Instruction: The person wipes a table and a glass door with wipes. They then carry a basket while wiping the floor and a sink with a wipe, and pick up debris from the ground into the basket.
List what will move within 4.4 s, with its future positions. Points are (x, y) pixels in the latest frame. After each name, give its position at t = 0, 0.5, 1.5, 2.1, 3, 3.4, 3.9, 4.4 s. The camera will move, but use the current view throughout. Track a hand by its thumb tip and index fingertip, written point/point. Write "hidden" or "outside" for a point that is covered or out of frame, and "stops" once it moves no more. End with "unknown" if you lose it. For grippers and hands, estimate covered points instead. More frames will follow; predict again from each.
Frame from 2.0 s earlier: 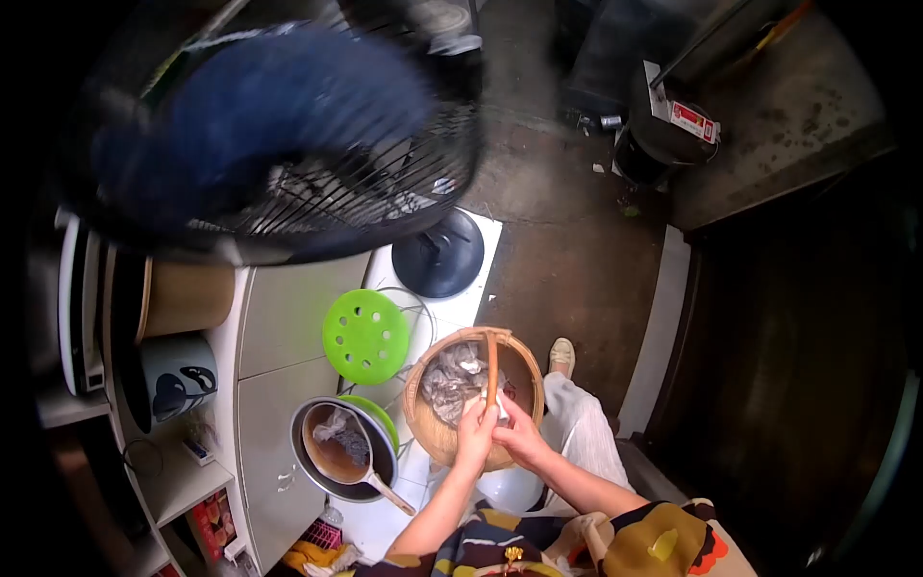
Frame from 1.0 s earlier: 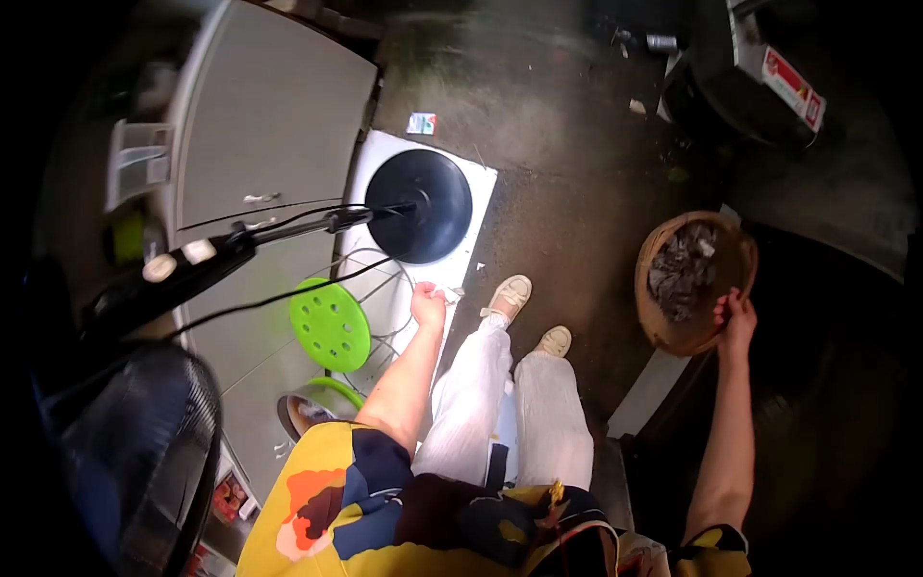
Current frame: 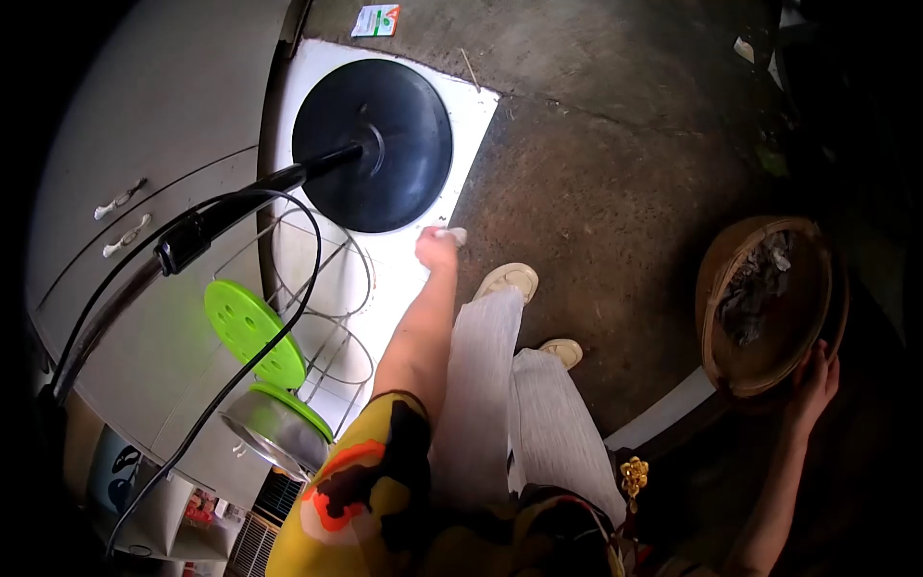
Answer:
woven wicker basket: (769, 306) (762, 304) (761, 307) (741, 314) (761, 312) stops
crumpled white wipe: (454, 235) (456, 206) (349, 325) (378, 297) (385, 290) (372, 285) (378, 292) (375, 273)
left hand: (445, 238)/(439, 233) (458, 207)/(444, 206) (352, 328)/(346, 326) (375, 296)/(370, 298) (380, 293)/(381, 289) (374, 289)/(370, 286) (376, 298)/(368, 291) (375, 279)/(369, 273)
right hand: (823, 349)/(820, 339) (817, 357)/(817, 346) (836, 354)/(842, 339) (817, 358)/(809, 369) (828, 365)/(832, 353) stops

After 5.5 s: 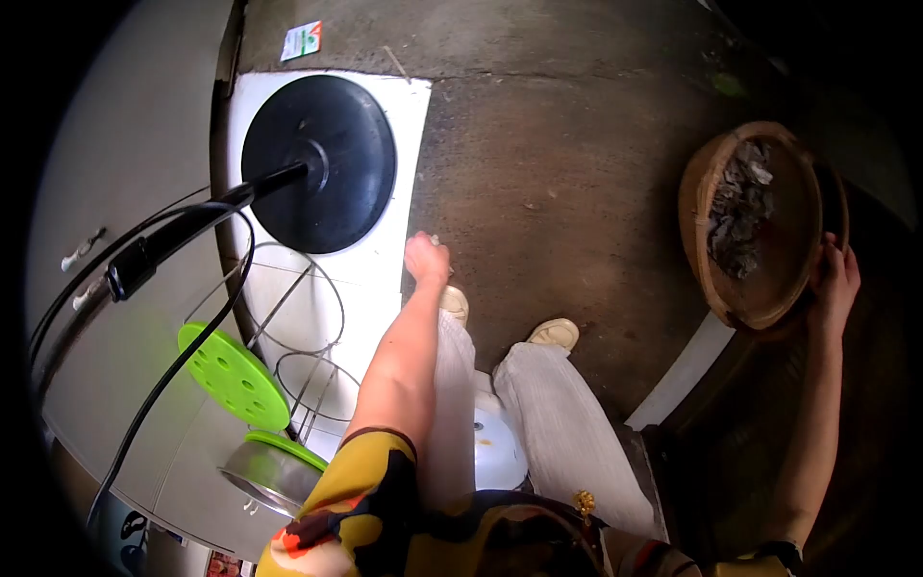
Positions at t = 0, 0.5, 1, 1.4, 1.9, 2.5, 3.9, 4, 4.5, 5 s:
woven wicker basket: (759, 226) (774, 223) (799, 212) (778, 204) (774, 192) (775, 181) hidden hidden hidden hidden
crumpled white wipe: (434, 241) (542, 191) (549, 114) (554, 31) (418, 78) hidden outside hidden hidden hidden
small white, green and orange packet: (301, 40) (301, 40) (301, 40) (301, 40) (301, 40) (323, 32) hidden hidden hidden hidden
left hand: (441, 245)/(434, 240) (549, 202)/(552, 192) (797, 233)/(795, 229) (537, 20)/(538, 19) (396, 49)/(386, 58) (330, 30)/(323, 32) unknown
right hand: (831, 243)/(826, 234) (826, 246)/(822, 237) (834, 234)/(832, 231) (828, 245)/(824, 233) (838, 223)/(833, 222) (839, 221)/(836, 219) unknown

